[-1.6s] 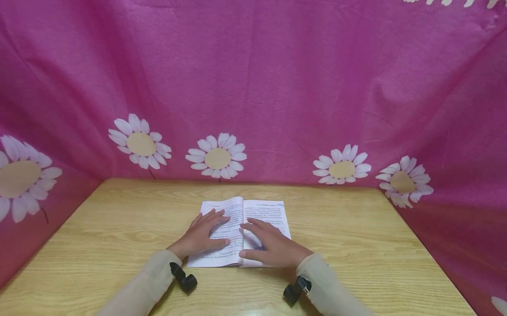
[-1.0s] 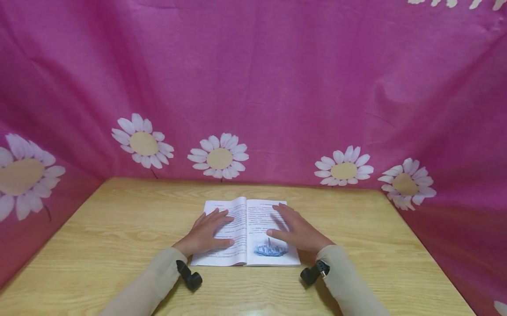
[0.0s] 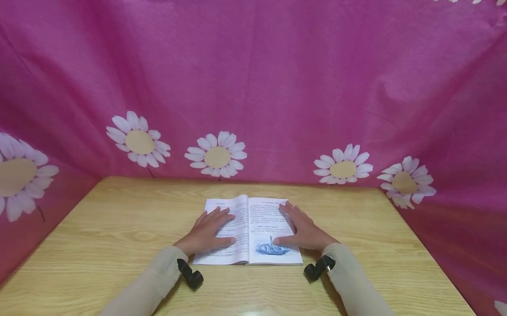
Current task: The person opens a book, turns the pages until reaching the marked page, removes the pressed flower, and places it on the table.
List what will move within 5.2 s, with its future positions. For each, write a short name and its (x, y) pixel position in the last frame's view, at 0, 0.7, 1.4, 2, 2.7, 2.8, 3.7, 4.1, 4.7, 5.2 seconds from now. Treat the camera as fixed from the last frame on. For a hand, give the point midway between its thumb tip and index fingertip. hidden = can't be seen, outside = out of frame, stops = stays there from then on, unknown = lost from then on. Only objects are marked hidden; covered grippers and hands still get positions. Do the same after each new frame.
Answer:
right hand: (279, 219) (279, 220) (280, 215) (288, 209) (290, 210) (290, 208) (278, 211) (267, 218) (254, 225) (250, 229)

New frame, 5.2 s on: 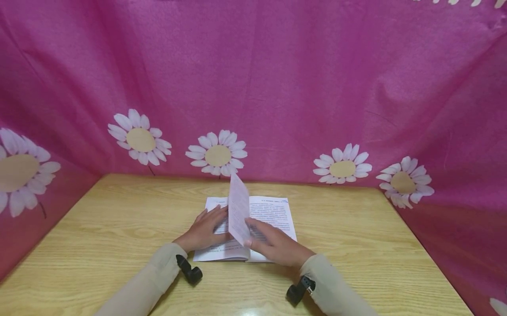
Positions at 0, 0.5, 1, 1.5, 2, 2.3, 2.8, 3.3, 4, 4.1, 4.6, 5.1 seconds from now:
left hand: (238, 219) (228, 204) (211, 192) (209, 191) (210, 191) (214, 190) (226, 200) (234, 212) (237, 218) stops

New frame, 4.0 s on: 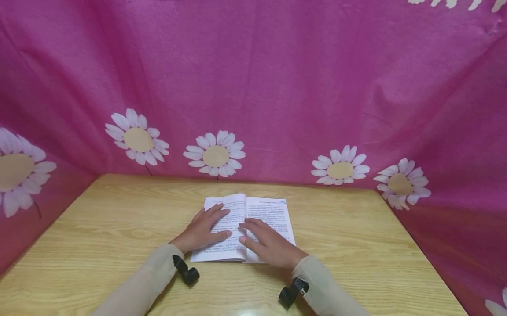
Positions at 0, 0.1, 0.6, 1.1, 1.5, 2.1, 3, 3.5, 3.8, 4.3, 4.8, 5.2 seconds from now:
right hand: (244, 227) (246, 224) (269, 208) (280, 209) (280, 213) (277, 220) unknown

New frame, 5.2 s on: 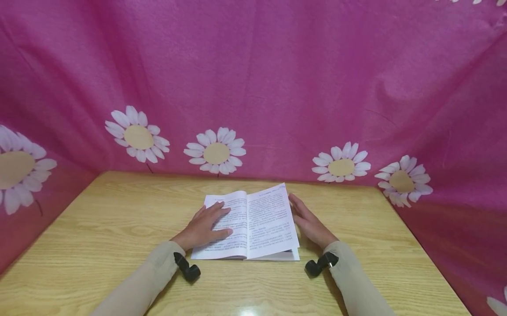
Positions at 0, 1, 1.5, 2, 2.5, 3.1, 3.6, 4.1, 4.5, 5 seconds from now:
right hand: (290, 201) (277, 206) (268, 208) (257, 213) (251, 216) (248, 223) (243, 230) unknown

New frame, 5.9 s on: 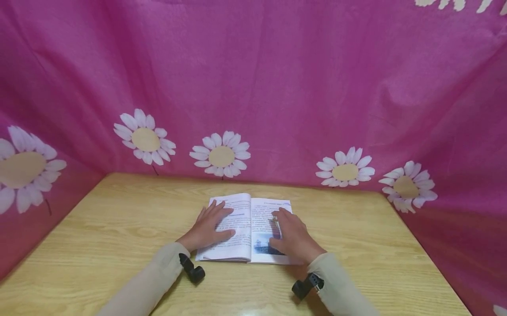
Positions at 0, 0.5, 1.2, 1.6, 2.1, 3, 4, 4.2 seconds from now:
right hand: (273, 223) (280, 227) (291, 232) (295, 232) (298, 231) (298, 231) (299, 229) (300, 227)

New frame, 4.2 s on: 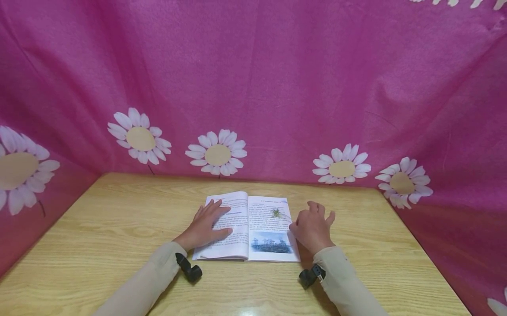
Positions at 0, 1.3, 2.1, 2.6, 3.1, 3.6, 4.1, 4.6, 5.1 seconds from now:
pressed flower with stem: (281, 216) (310, 214) stops
right hand: (298, 224) (321, 223) (324, 224) (322, 222) (307, 209) (284, 217) (275, 226) unknown

